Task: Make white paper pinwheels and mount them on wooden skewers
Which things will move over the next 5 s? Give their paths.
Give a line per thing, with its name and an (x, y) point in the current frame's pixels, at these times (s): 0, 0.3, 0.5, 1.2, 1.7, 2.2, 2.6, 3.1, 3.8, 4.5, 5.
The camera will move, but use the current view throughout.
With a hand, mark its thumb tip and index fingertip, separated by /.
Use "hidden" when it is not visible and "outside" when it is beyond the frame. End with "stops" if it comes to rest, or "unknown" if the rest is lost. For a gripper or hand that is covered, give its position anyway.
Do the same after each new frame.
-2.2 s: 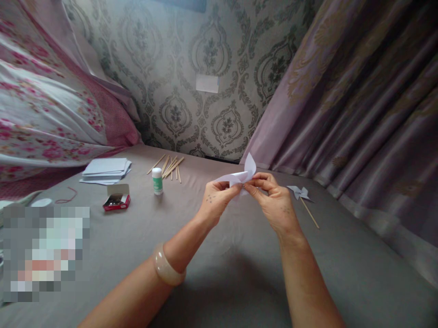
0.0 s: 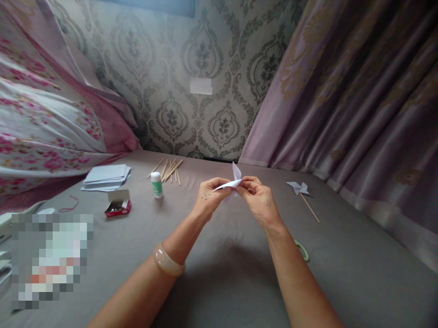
right hand: (235, 186)/(234, 187) (235, 184)/(234, 187) (234, 185)/(235, 187) (235, 186)/(236, 181) (234, 186)/(237, 181) (235, 186)/(235, 184) (237, 186)/(237, 184) (237, 187)/(238, 187) (235, 186)/(236, 187) (241, 183)/(239, 182) (252, 175)/(250, 176)

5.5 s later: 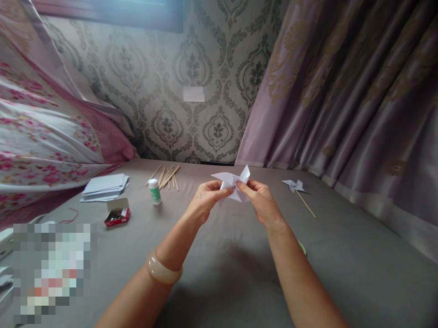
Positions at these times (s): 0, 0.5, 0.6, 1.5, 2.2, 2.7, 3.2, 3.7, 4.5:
white paper pinwheel: (233, 184) (231, 185) (229, 185) (232, 186) (241, 175) (247, 173) stops
wooden skewer: (176, 183) (176, 183) (176, 183) (176, 183) (176, 183) (176, 183) (178, 182) (192, 194) (210, 197)
left hand: (236, 189)/(234, 187) (225, 186)/(223, 172) (223, 184)/(221, 172) (199, 187)/(202, 185) (191, 197)/(194, 194) (182, 191)/(184, 191) (182, 194)/(185, 194) (195, 210)/(201, 207) (215, 197)/(216, 194)
right hand: (236, 182)/(234, 183) (239, 185)/(237, 185) (240, 185)/(236, 185) (245, 189)/(235, 188) (241, 181)/(244, 182) (246, 177)/(249, 179) stops

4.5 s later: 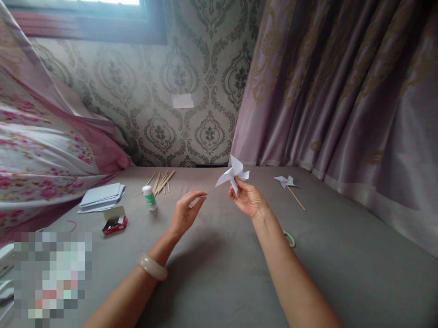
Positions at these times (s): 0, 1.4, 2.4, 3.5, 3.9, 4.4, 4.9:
white paper pinwheel: (234, 174) (245, 181) (250, 181) (253, 180) (252, 180) (232, 192) (229, 193)
wooden skewer: (198, 200) (213, 197) (198, 210) (208, 191) (209, 195) (210, 188) (211, 183)
left hand: (205, 199)/(206, 196) (221, 180)/(222, 177) (189, 203)/(182, 195) (216, 190)/(215, 191) (216, 180)/(215, 180) (220, 183)/(218, 178) (223, 185)/(221, 181)
right hand: (232, 178)/(237, 179) (244, 185)/(247, 182) (248, 186)/(251, 181) (251, 184)/(254, 179) (251, 183)/(252, 179) (233, 191)/(233, 191) (235, 188)/(231, 188)

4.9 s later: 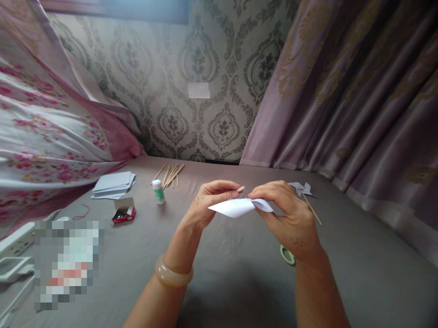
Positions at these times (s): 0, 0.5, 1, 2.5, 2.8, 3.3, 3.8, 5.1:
white paper pinwheel: (248, 206) (245, 206) (245, 205) (243, 193) (253, 186) (253, 178) (244, 174) (248, 177)
wooden skewer: (229, 196) (230, 198) (230, 198) hidden (234, 202) (238, 206) (238, 199) (239, 200)
left hand: (240, 195)/(237, 188) (240, 198)/(240, 192) (239, 197)/(241, 193) (240, 199)/(241, 195) (239, 204)/(240, 207) (246, 203)/(247, 202) (243, 203)/(243, 200) (243, 204)/(245, 204)
right hand: (254, 200)/(250, 201) (254, 200)/(251, 200) (253, 201)/(252, 200) (241, 194)/(241, 192) (252, 189)/(253, 187) (271, 178)/(266, 180) (265, 184)/(261, 182) (261, 190)/(258, 179)

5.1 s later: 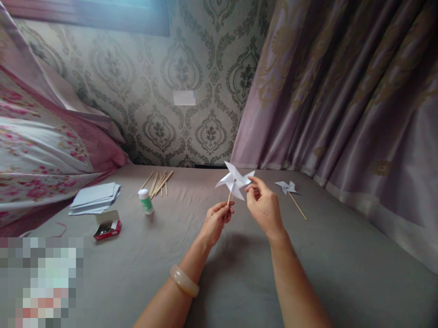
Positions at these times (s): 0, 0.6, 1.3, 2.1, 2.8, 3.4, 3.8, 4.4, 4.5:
white paper pinwheel: (235, 180) (246, 226) (251, 228) (255, 217) (264, 171) (253, 185) (256, 186) (254, 190) (254, 190)
wooden skewer: (228, 204) (227, 202) (226, 204) (226, 203) (231, 188) (241, 190) (242, 197) (237, 196) (237, 196)
left hand: (232, 208)/(235, 207) (230, 209)/(231, 207) (229, 214)/(228, 210) (227, 214)/(228, 210) (232, 197)/(234, 197) (236, 201)/(241, 200) (238, 202)/(241, 203) (233, 201)/(239, 196) (233, 201)/(239, 196)
right hand: (248, 193)/(245, 181) (243, 204)/(239, 197) (260, 233)/(252, 219) (260, 223)/(257, 214) (263, 174)/(268, 173) (267, 186)/(257, 186) (270, 189)/(262, 186) (268, 193)/(259, 189) (268, 192)/(260, 190)

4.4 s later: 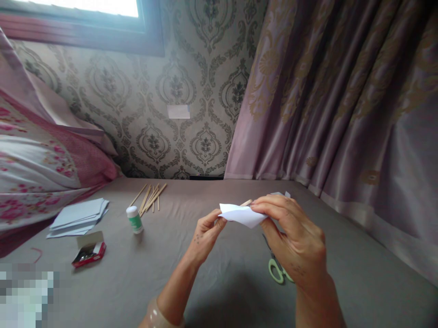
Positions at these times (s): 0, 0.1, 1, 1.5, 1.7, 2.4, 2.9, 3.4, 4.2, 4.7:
white paper pinwheel: (244, 214) (244, 214) (244, 215) (244, 214) (244, 214) (244, 214) (243, 214) (245, 209) (220, 214) (218, 220)
left hand: (227, 219)/(233, 213) (227, 219)/(233, 213) (226, 219)/(235, 214) (226, 220)/(233, 211) (225, 220)/(233, 211) (225, 220)/(232, 211) (225, 219)/(232, 212) (225, 217)/(230, 220) (220, 217)/(212, 200) (220, 222)/(222, 221)
right hand: (260, 213)/(251, 211) (260, 213)/(252, 212) (259, 213)/(253, 212) (260, 214)/(253, 213) (259, 213)/(253, 212) (259, 213)/(253, 213) (259, 214)/(253, 214) (255, 211)/(250, 203) (220, 215)/(220, 211) (216, 220)/(218, 219)

